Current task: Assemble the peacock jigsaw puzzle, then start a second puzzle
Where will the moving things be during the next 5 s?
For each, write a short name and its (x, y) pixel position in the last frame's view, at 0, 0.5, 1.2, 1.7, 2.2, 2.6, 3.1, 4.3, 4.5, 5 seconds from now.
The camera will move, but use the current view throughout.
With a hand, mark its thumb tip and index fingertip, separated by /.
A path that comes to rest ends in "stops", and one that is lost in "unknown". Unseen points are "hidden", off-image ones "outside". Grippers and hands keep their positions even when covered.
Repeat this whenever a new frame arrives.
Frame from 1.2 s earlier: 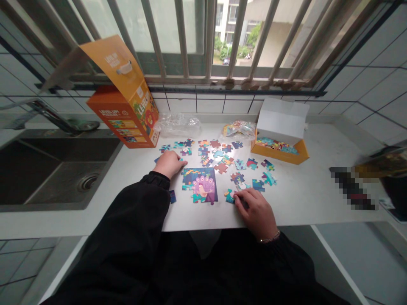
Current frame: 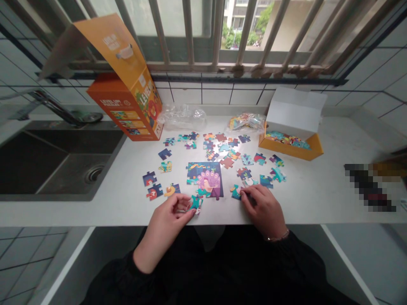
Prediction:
teal and white puzzle piece: (196, 203) (186, 204) (188, 201) (182, 191) stops
left hand: (196, 210)/(190, 203) (189, 210)/(186, 208) (185, 221)/(190, 210) (186, 211)/(189, 198) stops
right hand: (243, 194)/(242, 194) (243, 194)/(242, 194) (242, 194)/(242, 193) (242, 194)/(242, 193) (242, 194)/(241, 193) (243, 193)/(241, 193) (242, 194)/(241, 193) (245, 193)/(242, 191) (254, 193)/(247, 185) (248, 197)/(241, 197)

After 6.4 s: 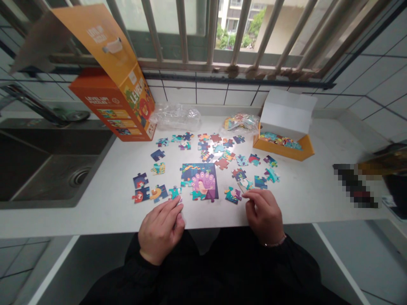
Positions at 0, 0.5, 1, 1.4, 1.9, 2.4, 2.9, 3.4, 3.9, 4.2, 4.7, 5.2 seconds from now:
dark blue and teal puzzle piece: (261, 182) (261, 182) (266, 189) (260, 184) (269, 187) (264, 191) (267, 192) (265, 193) stops
right hand: (252, 200)/(243, 196) (258, 187)/(262, 176) (270, 184)/(271, 184) (264, 186)/(267, 183) (263, 187)/(264, 178) (266, 185)/(269, 185) (262, 188)/(265, 191) (287, 188)/(284, 182) (279, 196)/(272, 188) (280, 204)/(285, 190) (274, 204)/(265, 200) (275, 206)/(272, 194)

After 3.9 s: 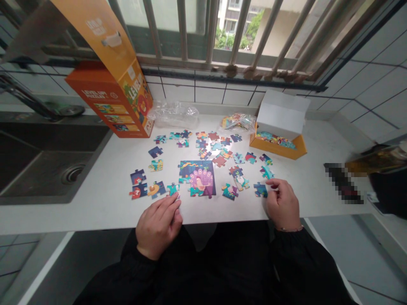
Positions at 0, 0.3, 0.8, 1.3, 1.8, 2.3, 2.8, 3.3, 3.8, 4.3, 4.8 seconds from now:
purple and green puzzle piece: (266, 159) (266, 159) (266, 159) (266, 159) (266, 159) (267, 158) (255, 161) (213, 204) (210, 206) stops
left hand: (176, 211)/(183, 203) (176, 210)/(183, 203) (177, 210)/(183, 203) (177, 210)/(182, 203) (176, 210)/(182, 203) (176, 210)/(183, 203) (176, 210)/(183, 203) (176, 211)/(183, 203) (176, 211)/(182, 203) (207, 216)/(213, 200) (209, 213)/(212, 200)
right hand: (274, 192)/(267, 185) (274, 200)/(279, 186) (268, 200)/(261, 196) (269, 202)/(267, 191) (270, 200)/(263, 193) (267, 159)/(271, 154) (253, 165)/(255, 161) (215, 205)/(216, 197) (218, 203)/(215, 202) (218, 210)/(213, 209) (216, 209)/(213, 208)

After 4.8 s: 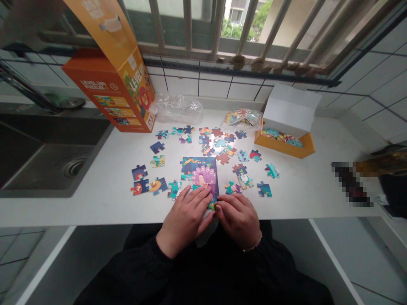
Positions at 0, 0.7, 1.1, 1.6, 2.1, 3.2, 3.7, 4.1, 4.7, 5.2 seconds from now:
dark blue and teal puzzle piece: (265, 189) (264, 191) (260, 195) (257, 194) (257, 194) (219, 206) (214, 204) stops
purple and green puzzle piece: (213, 203) (212, 195) stops
left hand: (211, 211)/(215, 198) (205, 198)/(208, 186) (204, 199)/(207, 194) (204, 198)/(205, 187) (204, 202)/(207, 198) (205, 216)/(218, 205) (207, 214)/(213, 212) (208, 215)/(216, 210) (208, 214)/(215, 210) (205, 213)/(214, 208)
right hand: (219, 207)/(215, 207) (262, 214)/(261, 202) (259, 215)/(257, 206) (263, 210)/(264, 211) (252, 201)/(263, 190) (228, 214)/(221, 192) (221, 202)/(218, 192) (222, 203)/(218, 198) (218, 202)/(219, 192) (220, 204)/(215, 195)

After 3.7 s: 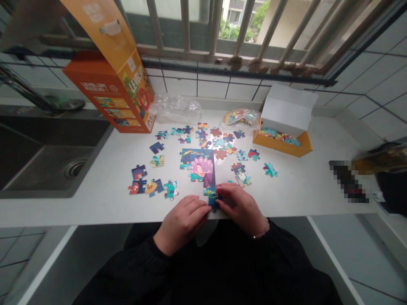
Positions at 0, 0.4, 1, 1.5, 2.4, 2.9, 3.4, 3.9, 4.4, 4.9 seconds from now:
dark blue and teal puzzle piece: (213, 202) (213, 203) (215, 199) (215, 202) (221, 195) (260, 184) (272, 182) (268, 182) stops
right hand: (219, 201)/(216, 191) (220, 202)/(217, 196) (217, 201)/(218, 190) (219, 202)/(214, 194) (225, 199)/(225, 196) (266, 189)/(262, 184) (274, 187)/(273, 185) stops

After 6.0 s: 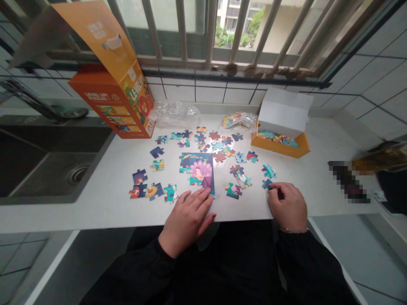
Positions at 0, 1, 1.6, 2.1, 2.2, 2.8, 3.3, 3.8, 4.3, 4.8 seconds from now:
teal, purple and orange puzzle piece: (233, 191) (233, 191) (233, 191) (233, 191) (233, 191) (233, 191) (233, 191) (229, 208) (217, 209) (212, 202)
navy puzzle piece: (237, 136) (235, 137) (238, 153) (263, 187) (266, 183) (254, 195) stops
left hand: (212, 213)/(214, 199) (211, 215)/(212, 203) (211, 216)/(212, 203) (211, 213)/(214, 201) (211, 212)/(213, 201) (210, 213)/(213, 204) (207, 213)/(208, 213) (207, 213)/(208, 214) (207, 217)/(210, 210) (207, 213)/(211, 207)
right hand: (274, 189)/(270, 188) (238, 141)/(234, 136) (239, 156)/(241, 148) (269, 180)/(271, 180) (271, 178)/(273, 180) (260, 182)/(265, 192) (254, 190)/(254, 191) (234, 223)/(230, 210) (230, 225)/(221, 216) (223, 219)/(214, 211)

